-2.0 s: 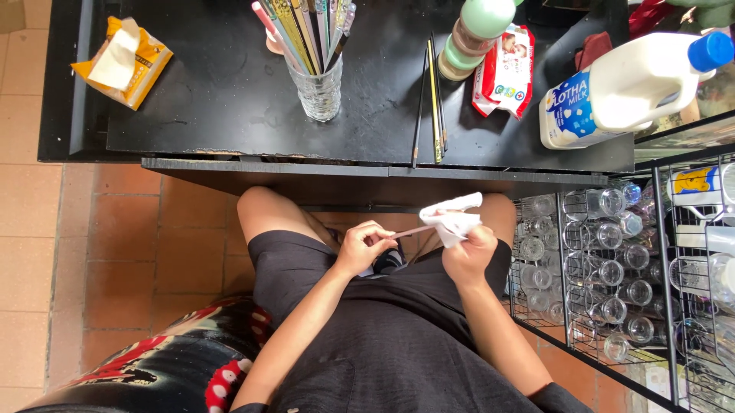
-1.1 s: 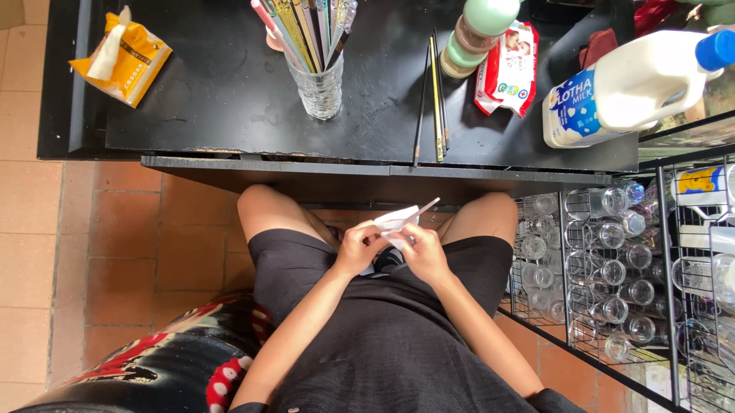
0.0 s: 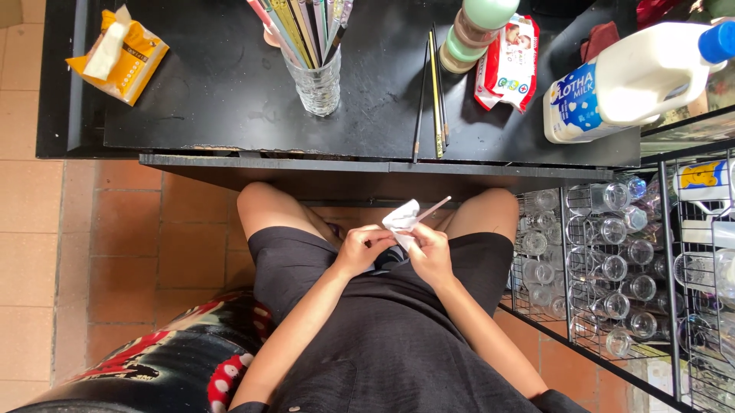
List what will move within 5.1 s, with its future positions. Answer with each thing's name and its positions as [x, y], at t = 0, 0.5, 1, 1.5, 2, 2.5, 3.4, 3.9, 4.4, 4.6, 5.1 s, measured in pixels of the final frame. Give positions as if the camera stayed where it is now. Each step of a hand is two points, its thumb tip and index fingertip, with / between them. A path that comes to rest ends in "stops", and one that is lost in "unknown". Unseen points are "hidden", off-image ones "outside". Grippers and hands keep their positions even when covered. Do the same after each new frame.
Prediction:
pink chopstick: [413, 221] [385, 224] [392, 166] [415, 138] [386, 117] [407, 107] [446, 97] [434, 92] stops
white wet wipe: [402, 220] [390, 249] [415, 239] [433, 220] [431, 225] [428, 237] [426, 236] [398, 226] [396, 242] [402, 238] [428, 223]
left hand: [391, 243]/[393, 236] [391, 225]/[397, 224] [395, 162]/[401, 178] [424, 139]/[425, 154] [393, 96]/[393, 106] [410, 90]/[399, 72] [443, 165]/[440, 148] [375, 220]/[384, 220] [366, 225]/[376, 228] [363, 220]/[366, 211] [280, 46]/[248, 19]
right hand: [400, 237]/[396, 225] [392, 253]/[384, 247] [410, 248]/[393, 240] [434, 247]/[421, 244] [429, 250]/[415, 238] [423, 253]/[410, 237] [428, 260]/[421, 246] [416, 238]/[408, 239] [413, 229]/[401, 230] [417, 223]/[404, 223] [433, 223]/[420, 221]

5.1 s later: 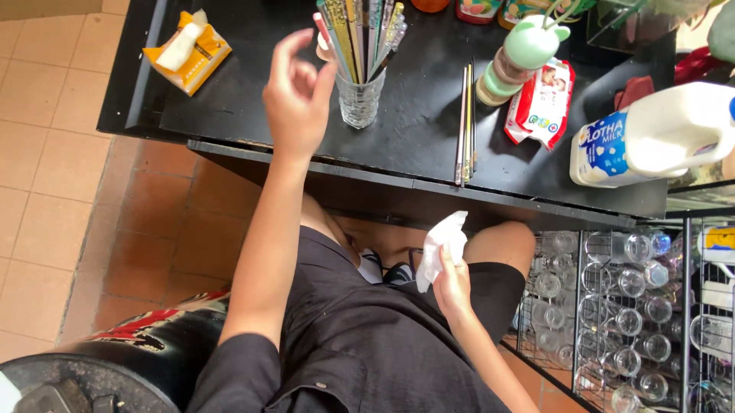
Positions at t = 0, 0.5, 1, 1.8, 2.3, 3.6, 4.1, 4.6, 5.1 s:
pink chopstick: [335, 57] [333, 51] [436, 221] [433, 243] [433, 250] hidden [431, 254] stops
white wet wipe: [442, 247] [442, 247] [450, 250] [453, 230] [451, 229] [475, 236] [450, 247] [447, 247] [463, 242]
left hand: [332, 64]/[310, 38] [311, 44]/[315, 33] [432, 312]/[437, 301] [412, 263]/[419, 258] [411, 261]/[418, 256] [449, 325]/[467, 288] unknown
right hand: [447, 247]/[434, 243] [446, 249]/[432, 244] [460, 256]/[432, 244] [487, 239]/[447, 222] [448, 240]/[448, 226] [464, 243]/[468, 228] [436, 253]/[443, 240] [436, 253]/[440, 244] [453, 244]/[455, 230]

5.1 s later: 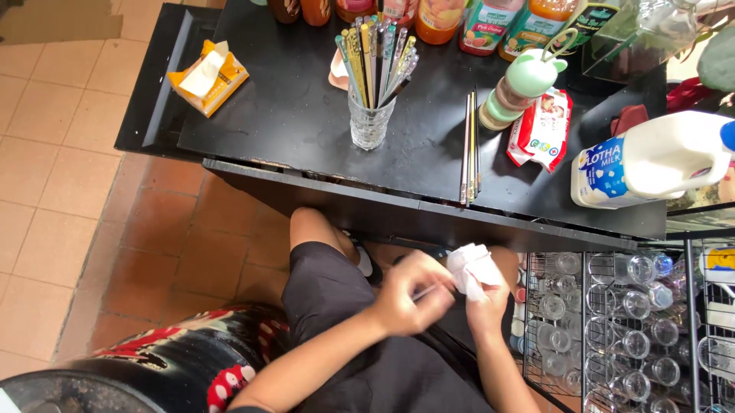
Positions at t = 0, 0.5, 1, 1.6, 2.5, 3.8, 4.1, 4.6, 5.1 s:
pink chopstick: [446, 281] [432, 263] [429, 269] [439, 270] [442, 276] [417, 273] [431, 273] [434, 272] [423, 274]
white wet wipe: [473, 270] [452, 251] [436, 260] [459, 265] [472, 272] [421, 269] [447, 265] [453, 263] [434, 260]
left hand: [446, 303]/[447, 287] [409, 284]/[421, 280] [406, 278]/[417, 276] [403, 278]/[408, 280] [404, 292]/[404, 291] [406, 284]/[409, 279] [411, 291]/[412, 283] [408, 283]/[415, 278] [410, 291]/[404, 285]
right hand: [463, 271]/[466, 257] [443, 259]/[443, 253] [430, 276]/[425, 266] [446, 270]/[448, 261] [471, 266]/[470, 260] [416, 280]/[414, 273] [431, 275]/[433, 266] [440, 269]/[442, 258] [424, 272]/[423, 264]

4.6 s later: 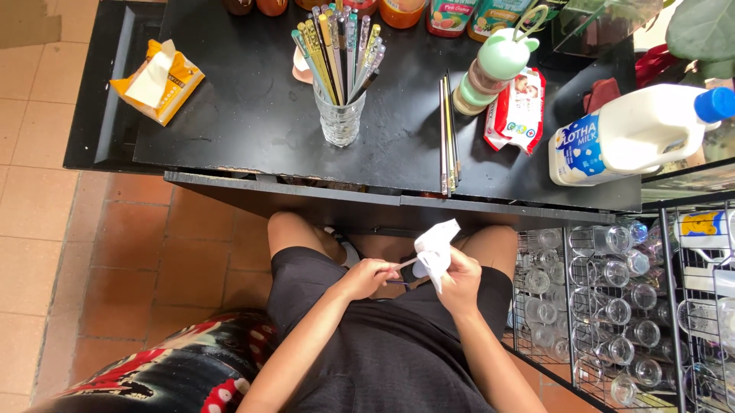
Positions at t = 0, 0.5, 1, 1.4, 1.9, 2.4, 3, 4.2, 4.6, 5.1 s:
pink chopstick: [418, 259] [407, 263] [414, 264] [411, 268] [418, 264] [407, 264] [414, 261] [399, 264] [413, 267] [401, 271]
white wet wipe: [435, 249] [416, 248] [430, 253] [421, 255] [431, 256] [418, 251] [431, 250] [408, 264] [428, 260] [403, 263]
left hand: [393, 273]/[401, 267] [396, 281]/[390, 275] [397, 282]/[387, 279] [393, 278]/[396, 274] [392, 273]/[397, 269] [398, 285]/[385, 279] [397, 285]/[396, 280] [401, 286]/[390, 275] [395, 278]/[396, 274] [392, 273]/[395, 270]
right hand: [424, 257]/[424, 246] [408, 261]/[406, 253] [422, 262]/[420, 251] [415, 265]/[410, 255] [420, 268]/[420, 254] [415, 266]/[410, 257] [424, 262]/[420, 255] [406, 275]/[403, 268] [420, 271]/[418, 258] [408, 277]/[400, 268]

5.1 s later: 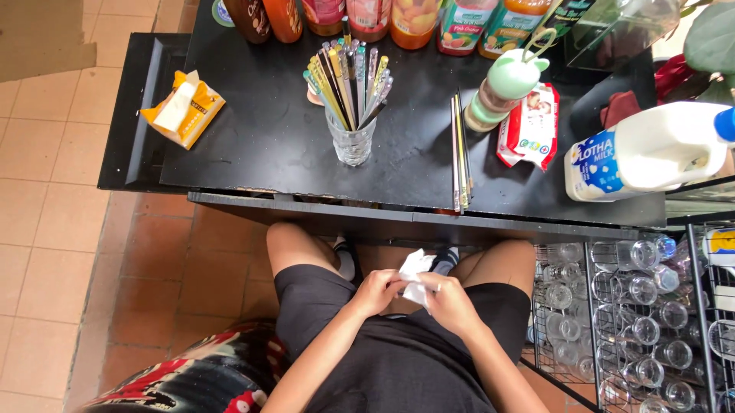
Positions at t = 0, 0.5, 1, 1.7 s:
pink chopstick: [413, 283] [429, 279] [408, 280] [423, 210]
white wet wipe: [415, 275] [450, 271] [412, 277] [521, 274]
left hand: [405, 285]/[407, 282] [406, 284]/[416, 277] [403, 287]/[401, 284] [409, 266]/[409, 256]
right hand: [421, 290]/[411, 281] [438, 281]/[441, 267] [417, 290]/[414, 286] [512, 281]/[513, 263]

